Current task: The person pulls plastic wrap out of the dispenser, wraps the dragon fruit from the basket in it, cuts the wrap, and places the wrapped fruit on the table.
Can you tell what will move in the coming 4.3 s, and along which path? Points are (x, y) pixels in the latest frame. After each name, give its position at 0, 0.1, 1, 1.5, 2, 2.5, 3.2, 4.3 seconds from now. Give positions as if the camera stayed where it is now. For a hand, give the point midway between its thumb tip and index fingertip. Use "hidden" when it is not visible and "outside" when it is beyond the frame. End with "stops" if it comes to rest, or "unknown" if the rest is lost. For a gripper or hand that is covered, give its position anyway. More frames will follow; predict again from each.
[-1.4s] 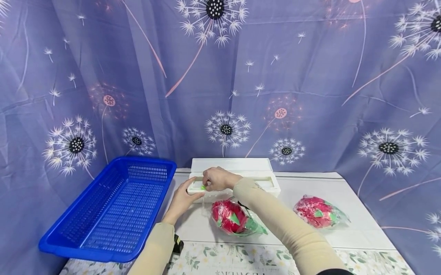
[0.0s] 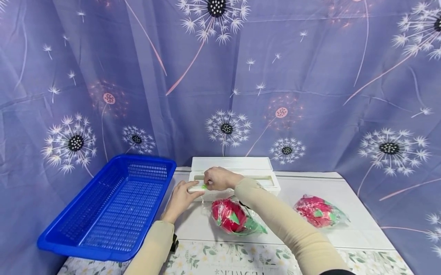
clear plastic wrap sheet: (227, 208) (227, 208) (227, 208) (227, 208) (227, 208) (227, 208) (227, 208) (241, 209)
small green slide cutter: (205, 186) (208, 186) (235, 186) (257, 186) (256, 185) (256, 185) (278, 186) hidden
right hand: (212, 188) (215, 188) (240, 188) (262, 188) (262, 188) (261, 189) (281, 190) (268, 191)

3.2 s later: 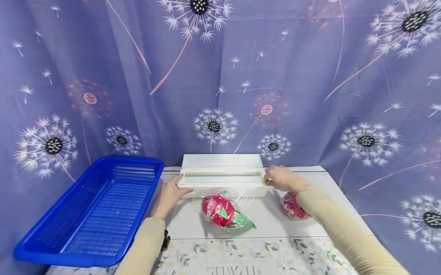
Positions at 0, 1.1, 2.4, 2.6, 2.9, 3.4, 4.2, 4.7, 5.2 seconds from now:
red dragon fruit with green tips: (222, 212) (222, 212) (217, 231) stops
clear plastic wrap sheet: (225, 202) (225, 202) (227, 219) (227, 218) (226, 222) (225, 225) (220, 225) (214, 227) (212, 226)
left hand: (190, 182) (196, 191) (200, 203) (198, 203) (198, 214) (203, 211) (205, 217) (202, 217) (209, 226)
right hand: (269, 185) (256, 187) (253, 194) (254, 195) (254, 210) (246, 211) (238, 214) (225, 212) (229, 214)

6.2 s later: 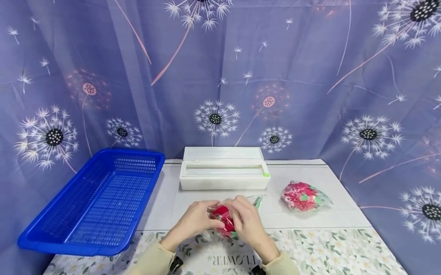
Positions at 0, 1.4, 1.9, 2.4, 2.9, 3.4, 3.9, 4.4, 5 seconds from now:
red dragon fruit with green tips: (225, 219) (236, 215) (236, 216) (236, 216) (237, 216) (237, 217) (236, 216) (237, 213) (239, 213)
clear plastic wrap sheet: (225, 218) (236, 214) (236, 215) (236, 215) (238, 215) (237, 215) (236, 215) (238, 211) (239, 212)
left hand: (226, 213) (227, 211) (229, 212) (234, 208) (233, 206) (232, 216) (232, 224) (233, 217) (235, 221)
right hand: (228, 205) (249, 205) (252, 210) (250, 211) (248, 212) (249, 215) (248, 222) (252, 223) (250, 233)

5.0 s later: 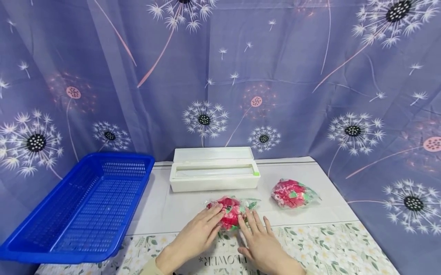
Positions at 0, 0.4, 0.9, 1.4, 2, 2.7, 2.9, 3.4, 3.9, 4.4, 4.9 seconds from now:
left hand: (225, 220) (226, 207) (231, 203) (230, 202) (214, 209) (219, 208) (217, 207) (213, 207) (215, 209) (222, 208) (219, 206)
right hand: (240, 232) (235, 211) (233, 202) (233, 206) (242, 205) (240, 209) (240, 209) (252, 207) (255, 204) (249, 201) (249, 201)

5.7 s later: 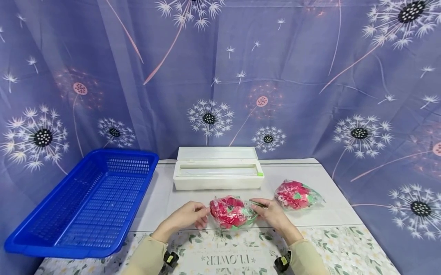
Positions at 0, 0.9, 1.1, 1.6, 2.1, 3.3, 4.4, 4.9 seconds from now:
left hand: (212, 214) (211, 207) (215, 205) (213, 206) (209, 207) (210, 208) (211, 213) (211, 195)

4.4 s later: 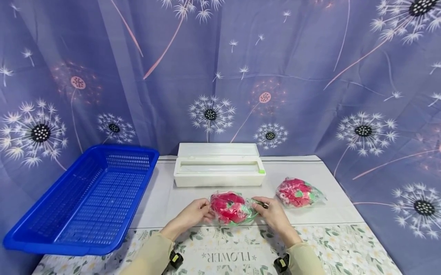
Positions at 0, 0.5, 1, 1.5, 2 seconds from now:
left hand: (212, 210) (212, 192) (221, 188) stops

